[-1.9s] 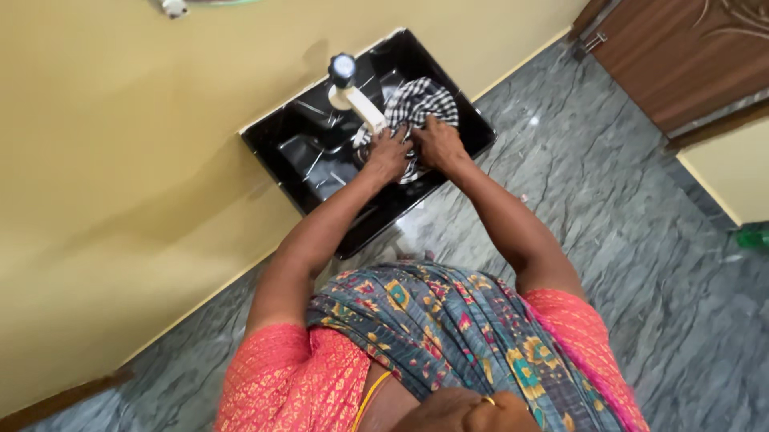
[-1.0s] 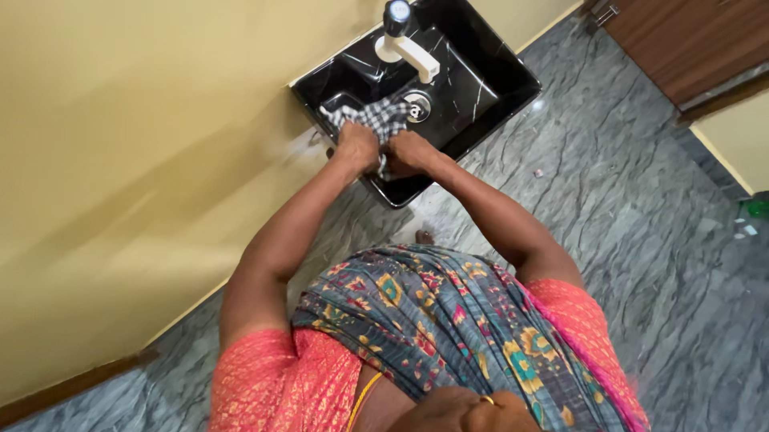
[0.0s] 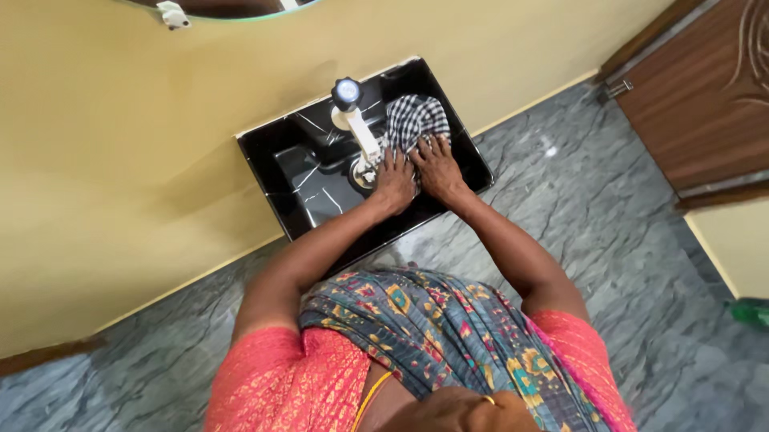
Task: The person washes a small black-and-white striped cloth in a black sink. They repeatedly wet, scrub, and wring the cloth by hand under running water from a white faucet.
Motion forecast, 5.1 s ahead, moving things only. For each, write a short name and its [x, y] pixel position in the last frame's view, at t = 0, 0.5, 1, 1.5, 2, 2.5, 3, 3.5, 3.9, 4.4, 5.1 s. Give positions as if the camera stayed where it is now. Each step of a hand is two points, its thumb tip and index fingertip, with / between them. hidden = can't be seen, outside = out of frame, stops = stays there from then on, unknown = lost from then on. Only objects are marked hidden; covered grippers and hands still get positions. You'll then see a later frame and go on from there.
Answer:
black-and-white checked cloth: [416, 126] [404, 117] [403, 162] [346, 175] [319, 139] [322, 144] [347, 183] [316, 162] [282, 143] [329, 178] [358, 148]
left hand: [413, 183]/[406, 161] [407, 174]/[400, 162] [393, 194]/[393, 196] [331, 194]/[330, 184] [314, 161]/[315, 155] [325, 163]/[313, 155] [359, 217]/[341, 199] [337, 195]/[317, 172] [306, 176]/[290, 156] [346, 211]/[336, 197] [385, 177]/[377, 158]
right hand: [419, 173]/[412, 148] [409, 161]/[402, 146] [406, 188]/[406, 177] [358, 192]/[354, 181] [329, 173]/[319, 144] [339, 168]/[332, 146] [363, 212]/[355, 196] [351, 199]/[335, 178] [316, 176]/[297, 153] [357, 200]/[351, 182] [379, 145]/[359, 120]

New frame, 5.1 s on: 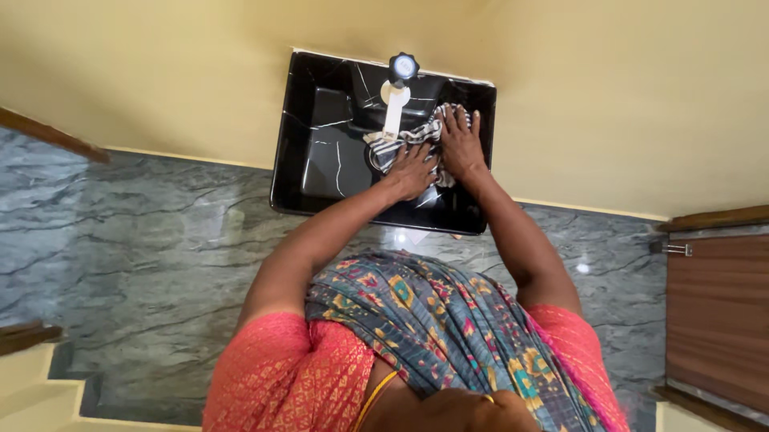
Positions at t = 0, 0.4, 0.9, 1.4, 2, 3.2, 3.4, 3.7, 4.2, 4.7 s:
black-and-white checked cloth: [425, 137] [403, 166] [375, 149] [405, 195] [449, 153] [384, 140] [375, 127] [378, 98] [416, 163] [503, 187]
left hand: [434, 177]/[436, 155] [379, 189]/[401, 180] [362, 173]/[347, 144] [403, 216]/[387, 219] [448, 207]/[450, 185] [381, 173]/[374, 141] [367, 152]/[359, 124] [369, 123]/[361, 100] [401, 185]/[396, 185] [475, 206]/[489, 199]
right hand: [445, 145]/[441, 112] [420, 200]/[417, 165] [373, 190]/[368, 170] [423, 218]/[419, 209] [467, 190]/[465, 175] [398, 184]/[388, 156] [383, 179]/[374, 149] [382, 151]/[373, 121] [445, 186]/[430, 179] [496, 225]/[505, 201]

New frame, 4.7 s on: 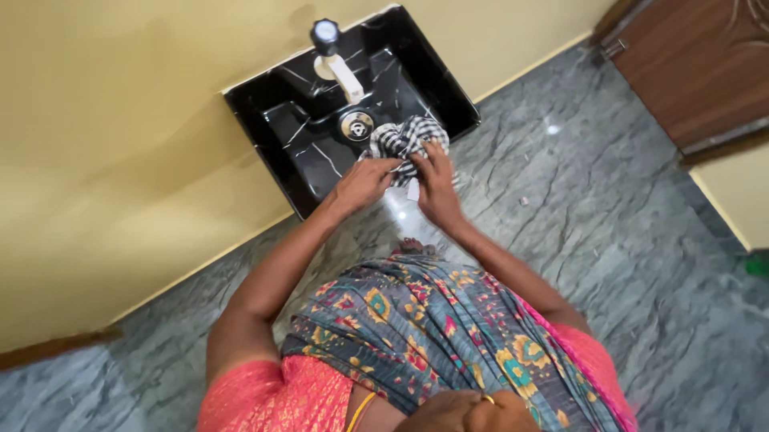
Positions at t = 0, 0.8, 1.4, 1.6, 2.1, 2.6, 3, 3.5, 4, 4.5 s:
black-and-white checked cloth: [406, 144] [466, 120] [388, 94] [358, 84] [335, 57] [436, 98] [483, 131] [447, 158] [468, 137] [437, 107]
left hand: [393, 176]/[401, 162] [444, 165]/[473, 137] [417, 124]/[415, 97] [392, 111]/[383, 81] [379, 81]/[364, 50] [464, 130]/[470, 108] [465, 151]/[480, 133] [444, 173]/[442, 151] [480, 159]/[487, 128] [448, 120]/[456, 86]
right hand: [423, 180]/[415, 155] [456, 167]/[470, 147] [426, 112]/[408, 114] [399, 98]/[384, 97] [378, 72]/[359, 74] [472, 122]/[468, 107] [444, 160]/[455, 145] [428, 187]/[426, 174] [464, 169]/[464, 152] [463, 101]/[459, 88]

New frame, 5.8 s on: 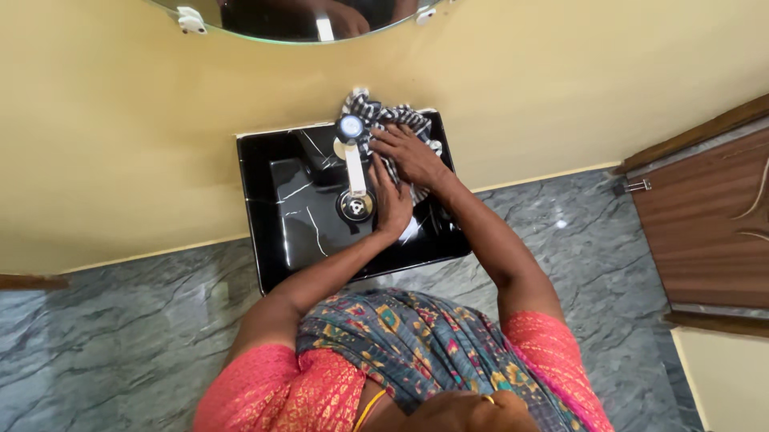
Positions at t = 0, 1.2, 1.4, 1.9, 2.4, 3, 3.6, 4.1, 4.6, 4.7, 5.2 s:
black-and-white checked cloth: [392, 130] [452, 196] [425, 194] [385, 179] [411, 173] [396, 203] [370, 216] [415, 203] [406, 158] [405, 154] [351, 207]
left hand: [404, 179]/[373, 153] [409, 203]/[424, 185] [383, 200]/[395, 184] [372, 211]/[371, 202] [400, 210]/[395, 191] [372, 226]/[374, 221] [364, 242]/[359, 240] [414, 239]/[416, 228] [397, 206]/[396, 184] [392, 202]/[393, 182] [345, 232]/[345, 210]
right hand: [398, 162]/[373, 142] [471, 193]/[483, 174] [444, 204]/[447, 188] [386, 219]/[377, 191] [409, 202]/[404, 178] [411, 222]/[406, 202] [370, 241]/[370, 236] [427, 230]/[422, 215] [399, 193]/[400, 169] [398, 186]/[398, 165] [367, 239]/[350, 214]

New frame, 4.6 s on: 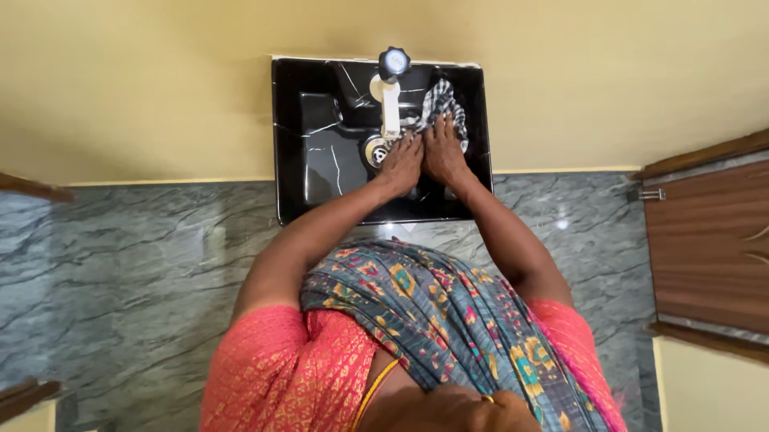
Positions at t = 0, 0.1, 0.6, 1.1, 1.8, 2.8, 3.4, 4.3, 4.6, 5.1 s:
black-and-white checked cloth: [437, 116] [436, 112] [372, 159] [351, 99] [374, 166] [447, 120] [441, 113] [419, 167] [381, 159] [371, 101]
left hand: [419, 166]/[422, 143] [414, 161]/[419, 140] [363, 184]/[365, 162] [338, 120]/[332, 95] [358, 196]/[357, 191] [438, 173]/[445, 154] [435, 168]/[433, 162] [384, 198]/[407, 194] [361, 187]/[374, 181] [367, 106]/[363, 100]
right hand: [423, 153]/[428, 128] [423, 145]/[426, 123] [386, 194]/[371, 166] [345, 150]/[344, 118] [389, 194]/[374, 188] [449, 150]/[455, 129] [445, 149]/[449, 127] [433, 198]/[422, 187] [395, 198]/[385, 175] [368, 143]/[357, 114]

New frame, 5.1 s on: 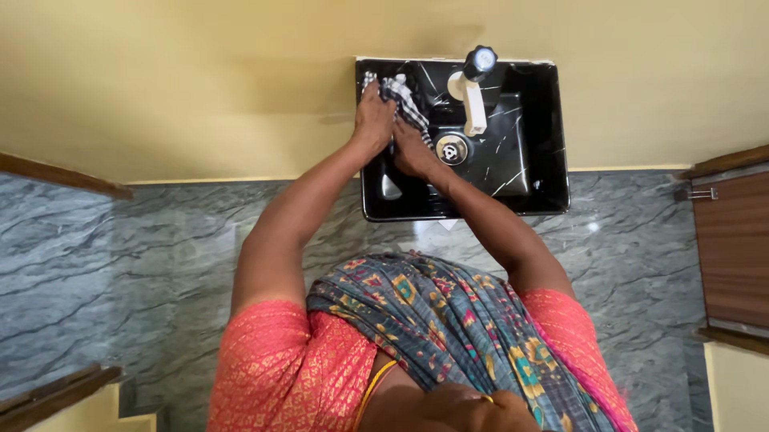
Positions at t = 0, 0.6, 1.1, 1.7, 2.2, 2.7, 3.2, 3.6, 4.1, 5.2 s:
black-and-white checked cloth: [400, 103] [398, 130] [395, 93] [405, 128] [432, 178] [500, 177] [503, 144] [493, 112] [473, 122] [402, 99]
left hand: [395, 108]/[392, 102] [376, 160]/[382, 137] [384, 110]/[372, 95] [390, 171]/[387, 151] [431, 215]/[428, 208] [505, 217]/[507, 194] [491, 195]/[498, 176] [478, 164]/[481, 146] [469, 174]/[472, 149] [395, 136]/[398, 108]
right hand: [396, 145]/[385, 117] [389, 175]/[390, 141] [382, 117]/[393, 80] [391, 168]/[401, 131] [453, 209]/[443, 196] [533, 201]/[521, 192] [503, 179]/[507, 152] [489, 140]/[492, 118] [475, 155]/[473, 121] [390, 145]/[398, 110]

